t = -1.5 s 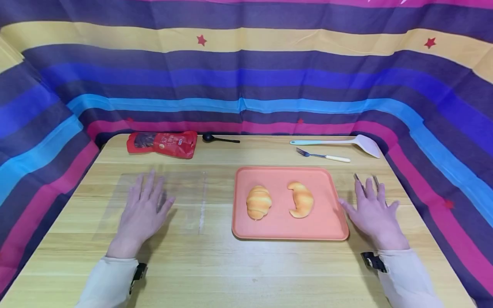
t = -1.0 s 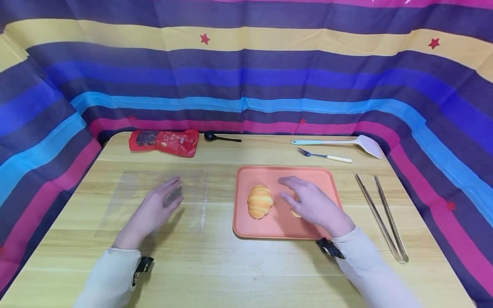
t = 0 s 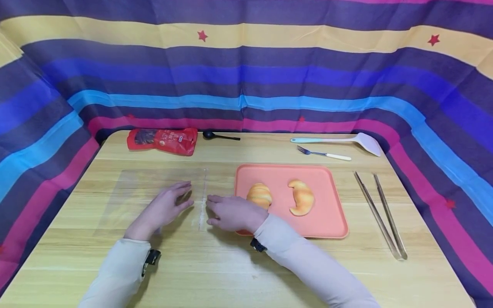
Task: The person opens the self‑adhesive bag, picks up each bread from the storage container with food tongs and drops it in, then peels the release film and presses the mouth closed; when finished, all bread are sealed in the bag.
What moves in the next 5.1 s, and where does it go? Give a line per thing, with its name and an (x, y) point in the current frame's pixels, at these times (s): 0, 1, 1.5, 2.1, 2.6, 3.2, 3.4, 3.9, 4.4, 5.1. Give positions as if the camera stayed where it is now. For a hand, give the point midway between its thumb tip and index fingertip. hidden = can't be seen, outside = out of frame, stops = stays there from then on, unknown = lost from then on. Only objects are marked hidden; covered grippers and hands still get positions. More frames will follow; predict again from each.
left hand: (188, 197) (189, 201) (187, 194) (182, 189) (182, 186) (182, 184) stops
right hand: (204, 215) (198, 226) (205, 222) (203, 220) (205, 220) (206, 219) (207, 218) (207, 218) (209, 217) (244, 192)

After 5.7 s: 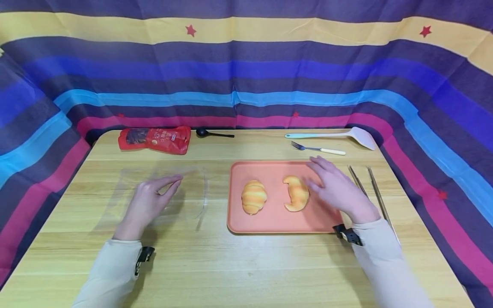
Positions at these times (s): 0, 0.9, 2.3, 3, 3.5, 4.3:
metal food tongs: (379, 208) (379, 210) (381, 197) (363, 188) (346, 198) (340, 206)
right hand: (307, 172) (372, 193) (385, 201) (365, 195) (350, 206) (347, 216)

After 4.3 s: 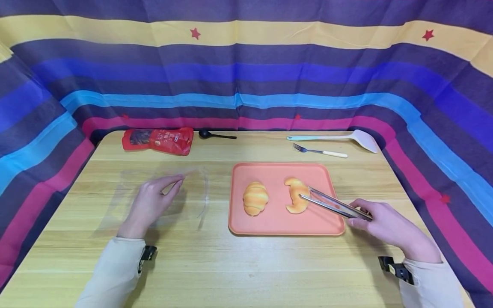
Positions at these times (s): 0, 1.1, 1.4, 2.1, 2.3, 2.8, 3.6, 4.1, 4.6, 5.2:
metal food tongs: (342, 208) (333, 197) (323, 194) (292, 192) (286, 190) (269, 191) (249, 190) (242, 190) (231, 192) (220, 194)
crescent-shaped croissant: (299, 196) (288, 185) (277, 185) (249, 187) (243, 189) (227, 193) (208, 195) (202, 196) (193, 199) (182, 204)
right hand: (349, 218) (342, 207) (332, 203) (302, 199) (296, 198) (278, 197) (258, 198) (250, 197) (238, 200) (226, 200)

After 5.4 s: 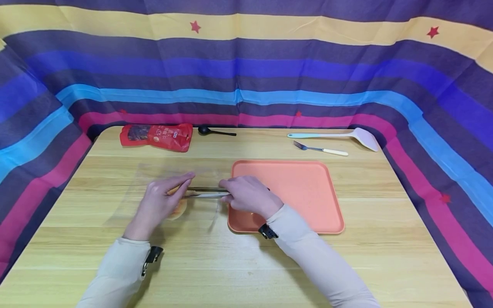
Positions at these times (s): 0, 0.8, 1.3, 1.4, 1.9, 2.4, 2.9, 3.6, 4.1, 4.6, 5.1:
metal food tongs: (216, 192) (204, 192) (205, 193) (208, 192) (227, 190) (251, 183) (278, 182) (303, 192) (304, 206) (301, 208) (302, 202)
crescent-shaped croissant: (178, 203) (159, 191) (157, 200) stops
right hand: (220, 197) (206, 197) (207, 199) (211, 199) (232, 196) (258, 192) (286, 190) (313, 201) (313, 215) (310, 219) (310, 212)

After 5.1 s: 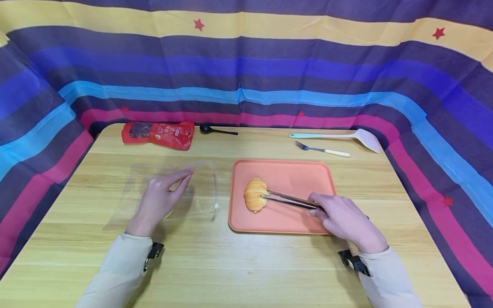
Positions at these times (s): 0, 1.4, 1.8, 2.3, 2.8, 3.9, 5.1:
clear plastic self-adhesive bag: (163, 192) (163, 193) (163, 193) (163, 194) (167, 194) (176, 185) (174, 187)
metal food tongs: (303, 203) (266, 192) (254, 193) (242, 192) (232, 191) (225, 186) (274, 187)
oval striped bread roll: (256, 194) (221, 185) (209, 187) (199, 187) (191, 189) (184, 184) (184, 184)
left hand: (187, 176) (188, 178) (188, 178) (189, 178) (193, 178) (197, 176) (191, 175)
right hand: (311, 213) (275, 202) (263, 202) (251, 201) (238, 201) (231, 192) (280, 193)

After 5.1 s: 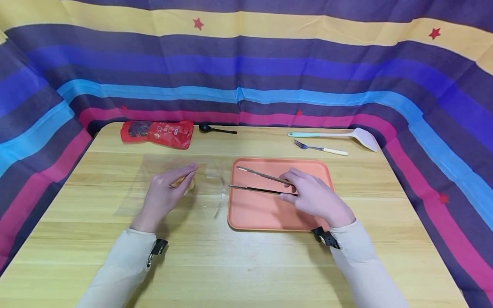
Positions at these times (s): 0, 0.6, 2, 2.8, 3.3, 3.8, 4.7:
metal food tongs: (273, 185) (303, 179) (375, 195) (380, 207) stops
right hand: (279, 191) (310, 188) (383, 200) (384, 206) (364, 181) (302, 183) (209, 222)

